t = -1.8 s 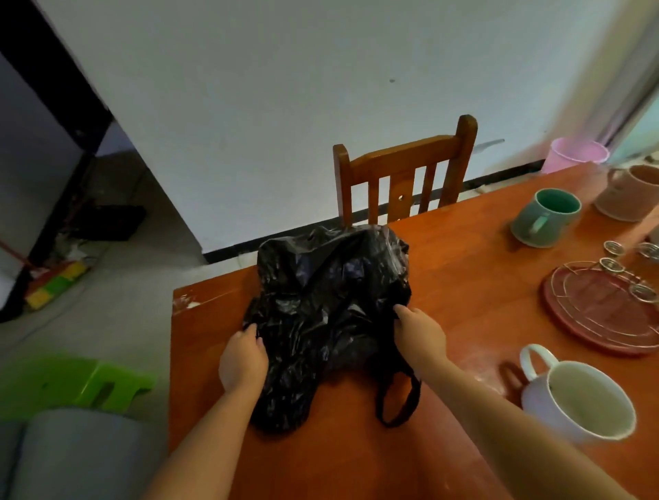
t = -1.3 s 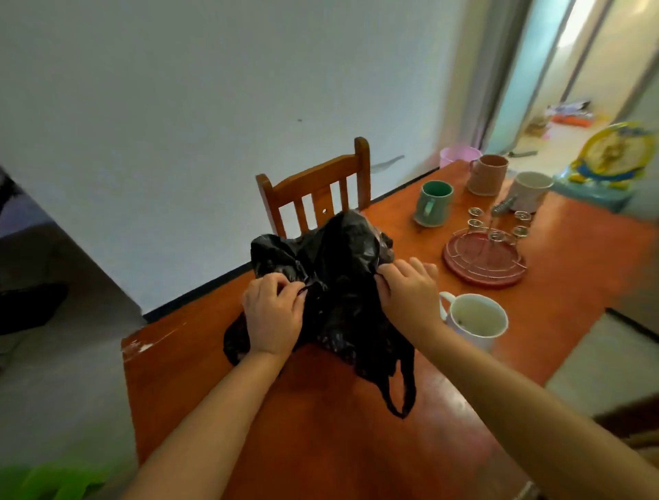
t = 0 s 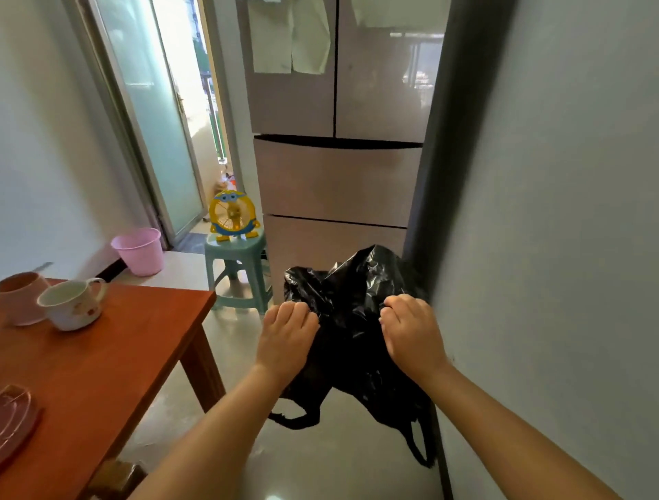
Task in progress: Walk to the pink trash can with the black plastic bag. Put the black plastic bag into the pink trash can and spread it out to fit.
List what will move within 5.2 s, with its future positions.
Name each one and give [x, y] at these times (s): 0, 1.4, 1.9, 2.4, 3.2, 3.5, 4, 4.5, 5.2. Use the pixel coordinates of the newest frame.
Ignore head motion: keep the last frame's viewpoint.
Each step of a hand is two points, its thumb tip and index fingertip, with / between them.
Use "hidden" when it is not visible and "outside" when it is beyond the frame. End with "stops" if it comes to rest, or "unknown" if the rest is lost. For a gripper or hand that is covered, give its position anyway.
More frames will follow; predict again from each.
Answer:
black plastic bag: [350, 330] [221, 255] [163, 226] [122, 197] [121, 206] [126, 220] [129, 236] [135, 249] [133, 239]
left hand: [310, 328]/[302, 338] [187, 252]/[184, 244] [137, 229]/[133, 224] [96, 192]/[94, 188] [102, 206]/[107, 209] [109, 218]/[113, 222] [113, 233]/[113, 237] [114, 245]/[120, 244] [125, 240]/[119, 243]
right hand: [392, 335]/[389, 328] [227, 240]/[223, 238] [171, 211]/[167, 214] [136, 187]/[133, 189] [140, 203]/[139, 206] [143, 217]/[141, 220] [139, 236]/[136, 234] [138, 244]/[142, 245] [136, 244]/[137, 242]

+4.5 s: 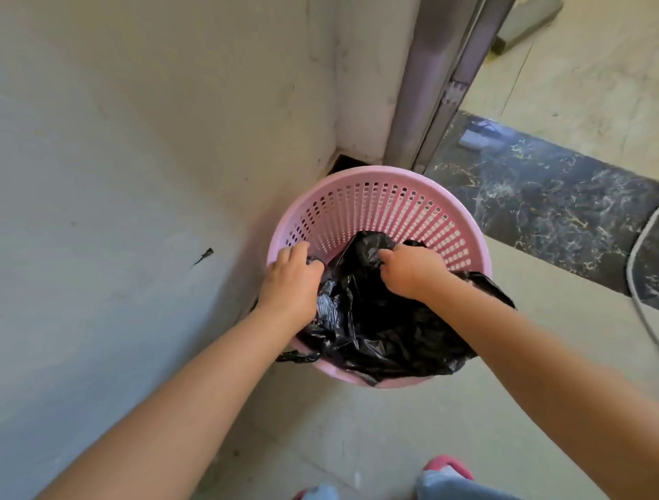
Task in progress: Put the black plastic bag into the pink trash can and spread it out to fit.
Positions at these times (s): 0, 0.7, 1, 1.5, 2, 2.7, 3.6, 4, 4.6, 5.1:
black plastic bag: [376, 314] [397, 311] [405, 317] [380, 324] [376, 305] [373, 311] [380, 311] [383, 309] [379, 313] [383, 330]
pink perforated trash can: [378, 263] [378, 263] [378, 263] [378, 263] [378, 263] [378, 263] [378, 263] [378, 263] [367, 248] [379, 261]
left hand: [291, 288]/[308, 271] [361, 329]/[328, 326] [333, 361]/[349, 348] [241, 295]/[240, 298] [251, 267]/[240, 260] [334, 372]/[316, 346] [267, 368]/[265, 360] [258, 280]/[265, 276] [273, 252]/[269, 252] [281, 245]/[274, 255]
right hand: [379, 266]/[381, 253] [427, 377]/[406, 318] [476, 382]/[466, 382] [454, 381]/[434, 382] [483, 288]/[478, 263] [429, 364]/[439, 333] [476, 378]/[468, 378] [508, 255]/[497, 250] [475, 233]/[465, 239] [497, 248]/[490, 245]

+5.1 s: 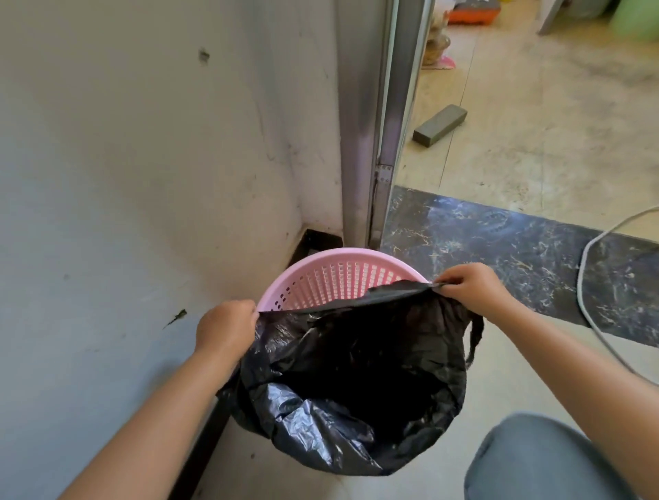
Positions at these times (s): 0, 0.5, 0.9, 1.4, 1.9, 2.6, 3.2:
black plastic bag: [350, 376] [349, 362] [354, 349] [360, 347] [368, 361] [364, 353] [333, 289]
pink perforated trash can: [345, 314] [346, 326] [348, 336] [357, 343] [367, 356] [364, 354] [332, 292]
left hand: [249, 304]/[244, 315] [258, 282]/[258, 299] [257, 281]/[255, 288] [260, 286]/[258, 287] [283, 324]/[285, 311] [285, 311]/[263, 310] [289, 307]/[261, 280]
right hand: [438, 286]/[433, 284] [413, 271]/[412, 278] [407, 261]/[409, 272] [409, 277]/[407, 273] [415, 272]/[420, 271] [421, 305]/[443, 293] [418, 271]/[423, 272]

